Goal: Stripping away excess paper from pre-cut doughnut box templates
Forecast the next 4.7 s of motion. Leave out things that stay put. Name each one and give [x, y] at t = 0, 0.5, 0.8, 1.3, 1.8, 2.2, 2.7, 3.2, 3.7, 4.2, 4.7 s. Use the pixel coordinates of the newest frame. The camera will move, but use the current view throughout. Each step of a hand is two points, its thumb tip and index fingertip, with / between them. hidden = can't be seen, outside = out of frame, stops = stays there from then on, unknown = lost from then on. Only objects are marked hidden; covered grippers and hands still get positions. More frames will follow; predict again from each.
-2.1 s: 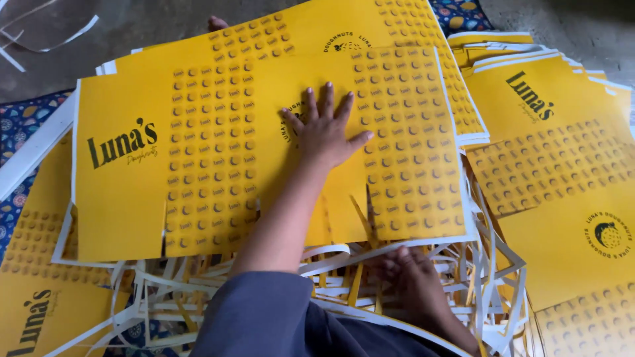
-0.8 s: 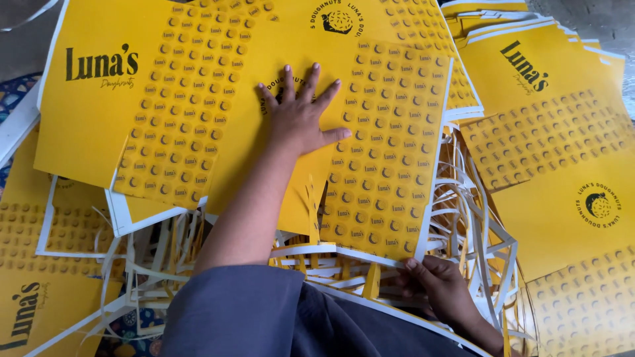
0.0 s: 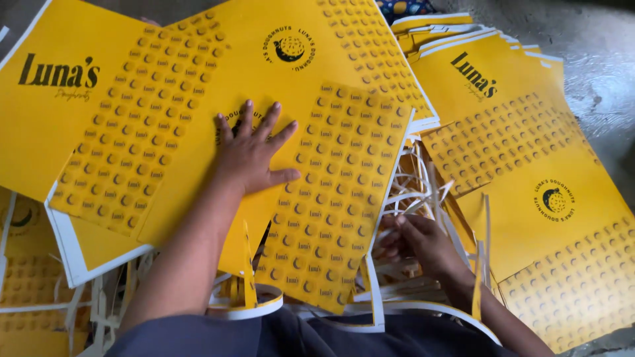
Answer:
yellow Luna's doughnut box template: [198, 149] [201, 148] [198, 149] [199, 146] [206, 143] [208, 143] [212, 139] [204, 148] [204, 141] [202, 146] [204, 150]
white paper border strip: [370, 258] [380, 253] [365, 259] [368, 258] [379, 236] [386, 221] [402, 222] [399, 228] [406, 256] [398, 263] [398, 263]
left hand: [302, 173]/[293, 125] [301, 174]/[293, 126] [301, 175]/[293, 127] [300, 174]/[293, 127] [302, 176]/[297, 130] [301, 178]/[298, 131] [300, 181]/[301, 133] [307, 169]/[304, 123] [334, 268]/[331, 203] [322, 280]/[323, 212] [309, 272]/[314, 212]
right hand: [396, 217]/[385, 226] [381, 228]/[381, 242] [369, 212]/[370, 232] [395, 198]/[383, 210] [391, 181]/[391, 196] [409, 163]/[400, 179] [414, 154]/[409, 166] [456, 183]/[447, 188] [411, 221]/[401, 211] [401, 199]/[396, 177] [402, 194]/[404, 172]

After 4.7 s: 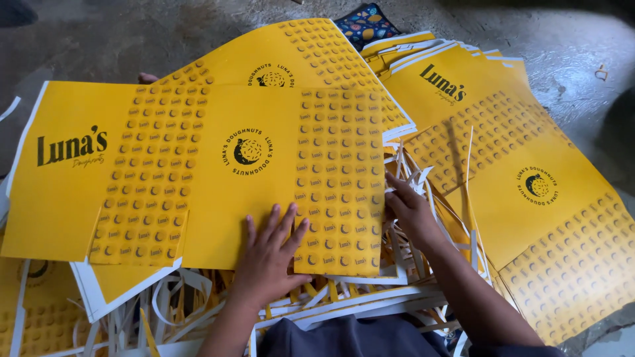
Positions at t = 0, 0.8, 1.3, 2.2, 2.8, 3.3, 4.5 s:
yellow Luna's doughnut box template: [201, 177] [212, 176] [206, 175] [198, 182] [443, 160] [489, 165] [407, 116]
left hand: [312, 281]/[308, 220] [292, 275]/[284, 237] [289, 270]/[282, 239] [198, 274]/[197, 268] [464, 204]/[457, 182] [482, 221]/[471, 186] [175, 275]/[155, 255]
right hand: [388, 195]/[388, 175] [384, 188]/[388, 179] [388, 176]/[399, 186] [362, 264]/[357, 248] [572, 310]/[573, 302] [536, 313]/[595, 322] [395, 198]/[387, 178]

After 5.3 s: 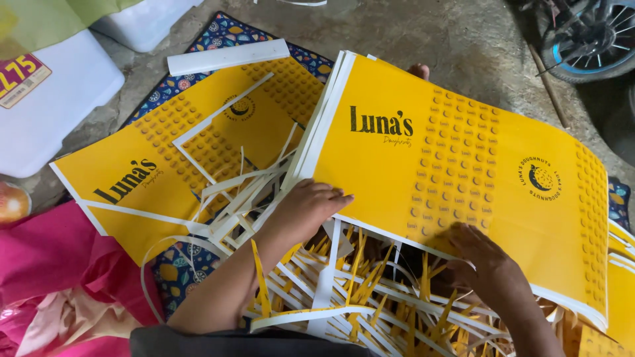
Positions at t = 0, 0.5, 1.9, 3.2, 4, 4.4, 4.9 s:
yellow Luna's doughnut box template: [466, 174] [472, 173] [473, 191] [464, 187] [472, 190] stops
white paper border strip with yellow slivers: [303, 178] [319, 146] [317, 227] [313, 214] [315, 219] [311, 221] [313, 228]
left hand: [318, 207]/[351, 198] [339, 181]/[376, 176] [300, 140]/[284, 134] [291, 123]/[296, 128] [271, 123]/[275, 122] [300, 141]/[287, 134] [312, 176]/[307, 159]
right hand: [452, 265]/[451, 231] [451, 269]/[456, 227] [409, 216]/[409, 191] [363, 191]/[365, 162] [364, 189]/[369, 160] stops

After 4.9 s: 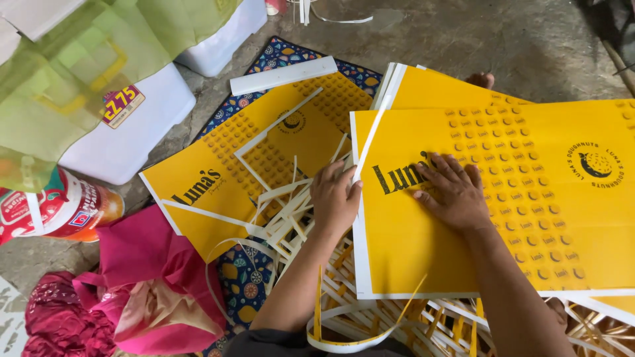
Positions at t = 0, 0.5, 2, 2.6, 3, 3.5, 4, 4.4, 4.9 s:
yellow Luna's doughnut box template: [531, 196] [535, 196] [536, 202] [547, 195] [545, 196] [548, 196] [546, 195] [554, 199] [556, 201]
white paper border strip with yellow slivers: [360, 233] [360, 234] [357, 249] [355, 248] [361, 248] [360, 249] [359, 249] [356, 256] [360, 247]
left hand: [360, 182]/[354, 167] [352, 187]/[350, 173] [356, 226]/[355, 240] [338, 217]/[341, 226] [368, 261]/[362, 245] [364, 261]/[354, 240] [364, 261]/[358, 242] [362, 269]/[354, 252] [359, 255]/[334, 227]
right hand: [414, 193]/[418, 165] [416, 193]/[420, 164] [420, 193]/[423, 167] [419, 190]/[429, 168] stops

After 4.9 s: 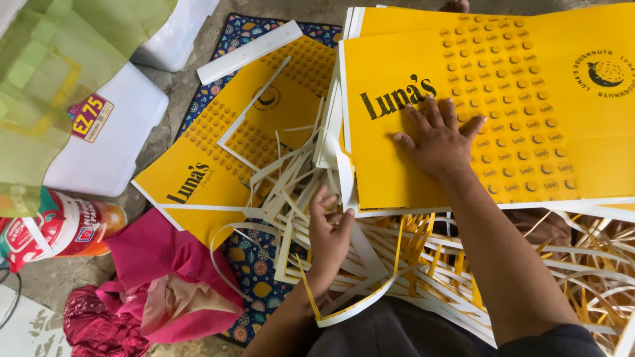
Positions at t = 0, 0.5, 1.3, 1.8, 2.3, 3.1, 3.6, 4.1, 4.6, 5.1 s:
left hand: [349, 211]/[321, 189] [356, 202]/[357, 203] [352, 205]/[356, 208] [356, 207]/[357, 209] [353, 208]/[357, 212] [356, 205]/[355, 208] [356, 206]/[358, 205] [354, 208]/[355, 210] stops

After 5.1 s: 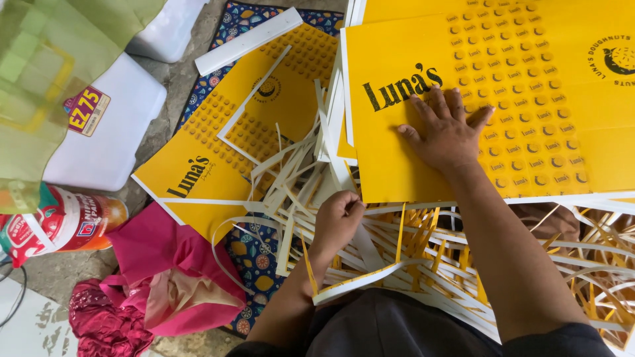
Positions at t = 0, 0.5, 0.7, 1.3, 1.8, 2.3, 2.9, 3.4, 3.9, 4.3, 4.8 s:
yellow Luna's doughnut box template: [548, 103] [549, 102] [546, 102] [572, 105] [576, 107] [575, 125] [586, 128] [582, 139] [585, 142] [504, 132] [519, 127]
white paper border strip with yellow slivers: [353, 201] [353, 202] [352, 202] [432, 206] [437, 220] [462, 219] [472, 234] [484, 233] [484, 237] [452, 229] [503, 245]
left hand: [362, 207]/[361, 209] [359, 210]/[361, 211] [335, 182]/[335, 182] [493, 133]/[488, 94] [490, 136]/[485, 95] [520, 134]/[506, 106] [566, 144]/[558, 98] [550, 153]/[547, 108] [544, 156]/[546, 110] [459, 122]/[448, 114] [629, 177]/[626, 125]
right hand: [402, 123]/[412, 97] [401, 123]/[411, 94] [476, 108]/[475, 85] [474, 199]/[455, 207] [470, 218]/[457, 222] [505, 236]/[486, 235] [504, 244]/[482, 251] [540, 245]/[521, 256] [540, 267]/[509, 256] [585, 283]/[564, 275] [595, 284]/[589, 285]

